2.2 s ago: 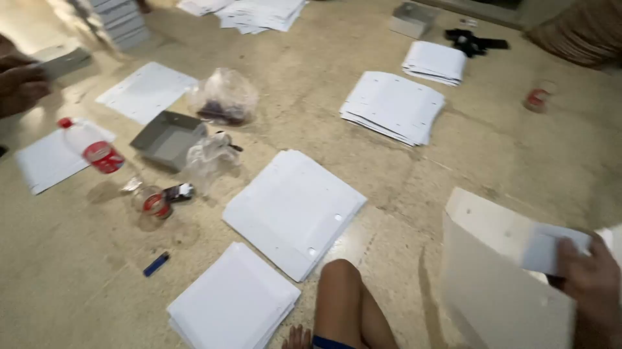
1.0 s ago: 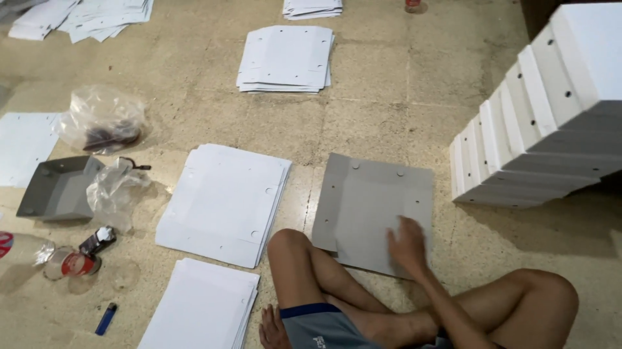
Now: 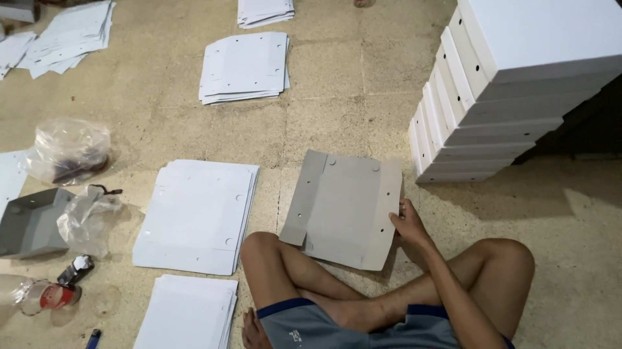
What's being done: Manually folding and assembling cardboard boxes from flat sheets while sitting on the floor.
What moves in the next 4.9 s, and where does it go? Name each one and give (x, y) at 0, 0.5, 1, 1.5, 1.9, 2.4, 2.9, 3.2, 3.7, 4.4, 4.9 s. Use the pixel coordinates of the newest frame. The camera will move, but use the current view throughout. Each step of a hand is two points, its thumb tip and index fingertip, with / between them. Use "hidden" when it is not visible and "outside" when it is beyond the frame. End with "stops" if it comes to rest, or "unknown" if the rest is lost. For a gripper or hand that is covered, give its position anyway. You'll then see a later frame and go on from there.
left hand: (272, 316)/(259, 310) (254, 314)/(253, 306) (303, 273)/(296, 254) (345, 264)/(347, 258) (343, 265)/(347, 256) (348, 265)/(350, 261) (365, 258)/(358, 252) (393, 253)/(386, 255) (386, 244)/(383, 244) (383, 241)/(380, 243) (385, 242)/(386, 244)
right hand: (392, 215)/(395, 203) (378, 241)/(389, 223) (361, 255)/(358, 258) (378, 249)/(372, 251) (401, 244)/(406, 243) (389, 241)/(389, 235) (389, 234)/(387, 236) (388, 232)/(382, 238) (390, 228)/(387, 242) (399, 236)/(400, 239) (392, 237)/(390, 244)

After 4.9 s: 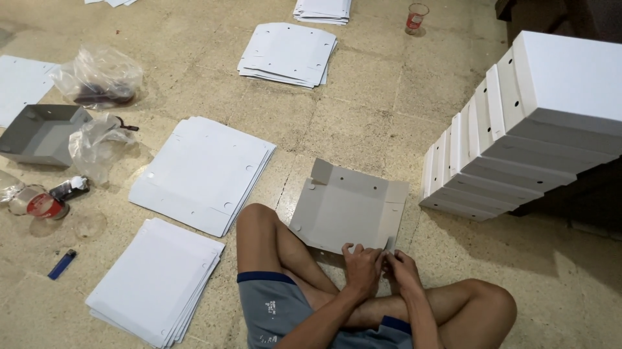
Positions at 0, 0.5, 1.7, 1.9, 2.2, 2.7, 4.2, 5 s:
grey and white cardboard box blank: (349, 210) (349, 211) (347, 212) (347, 213) (347, 213) (348, 213) (349, 222) (346, 225)
left hand: (383, 254)/(382, 256) (379, 256)/(382, 259) (379, 258)/(381, 254) (382, 260)/(383, 253) (381, 260)/(382, 252) (383, 261)/(384, 250) (385, 273)/(380, 272) (404, 200)/(402, 197)

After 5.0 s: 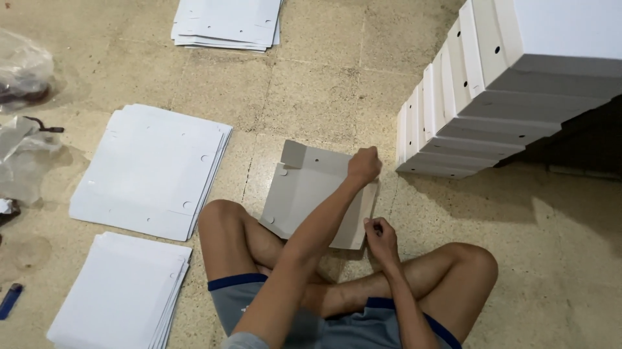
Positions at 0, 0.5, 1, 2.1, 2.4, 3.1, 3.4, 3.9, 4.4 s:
left hand: (376, 163)/(374, 159) (357, 177)/(359, 174) (365, 195)/(363, 192) (369, 190)/(369, 187) (367, 191)/(370, 190) (370, 193)/(371, 192) (369, 193)/(371, 191) (373, 201)/(374, 192) (365, 210)/(363, 214)
right hand: (366, 220)/(366, 227) (372, 202)/(374, 201) (374, 188)/(368, 197) (372, 189)/(365, 200) (369, 189)/(363, 200) (372, 192)/(365, 199) (372, 192)/(372, 196) (380, 188)/(374, 203) (391, 192)/(385, 196)

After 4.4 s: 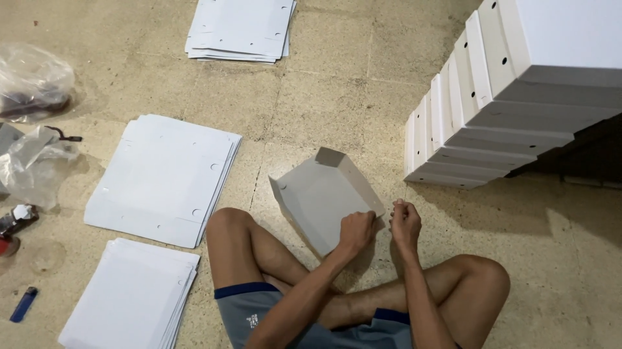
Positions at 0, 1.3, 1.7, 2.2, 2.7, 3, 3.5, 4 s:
grey and white cardboard box blank: (326, 202) (342, 224) (342, 227) (343, 228) (343, 228) (342, 228) (343, 230) (345, 234)
left hand: (373, 220)/(371, 224) (315, 183)/(315, 173) (314, 184)/(318, 184) (321, 185)/(320, 181) (322, 184)/(321, 178) (321, 184)/(319, 175) (321, 184)/(322, 178) (324, 184)/(323, 187)
right hand: (399, 202)/(393, 206) (389, 198)/(384, 196) (385, 199)/(379, 201) (377, 199)/(375, 204) (376, 197)/(375, 204) (376, 196)/(377, 203) (379, 198)/(401, 195) (378, 199)/(379, 204)

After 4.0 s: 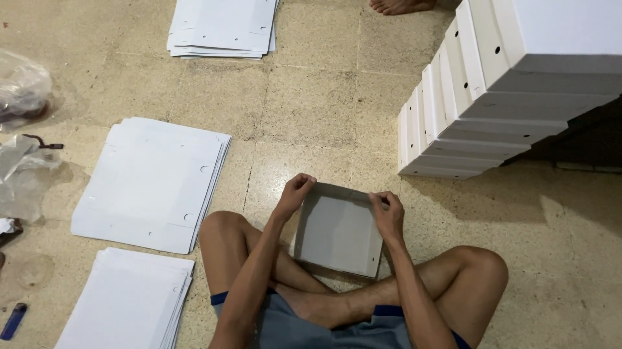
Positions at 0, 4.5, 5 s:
grey and white cardboard box blank: (339, 230) (338, 197) (337, 196)
right hand: (371, 193)/(373, 197) (365, 232)/(370, 234) (364, 231)/(369, 234)

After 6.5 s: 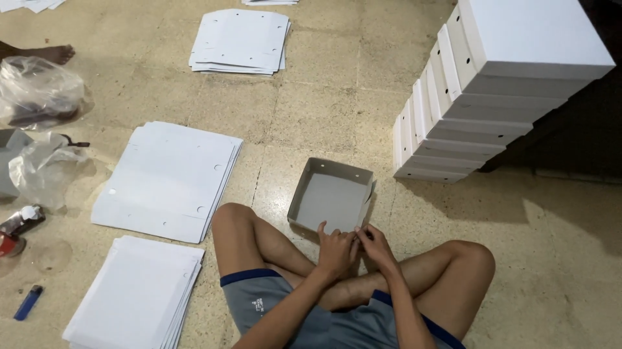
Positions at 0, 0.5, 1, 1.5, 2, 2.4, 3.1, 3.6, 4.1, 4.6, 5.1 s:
right hand: (356, 228)/(359, 239) (358, 227)/(357, 240) (359, 228)/(358, 239) (353, 234)/(355, 242) (351, 234)/(353, 241) (354, 235)/(354, 242) (348, 234)/(347, 239) (350, 234)/(350, 240) (347, 238)/(350, 244) (345, 237)/(350, 244) (351, 235)/(352, 242)

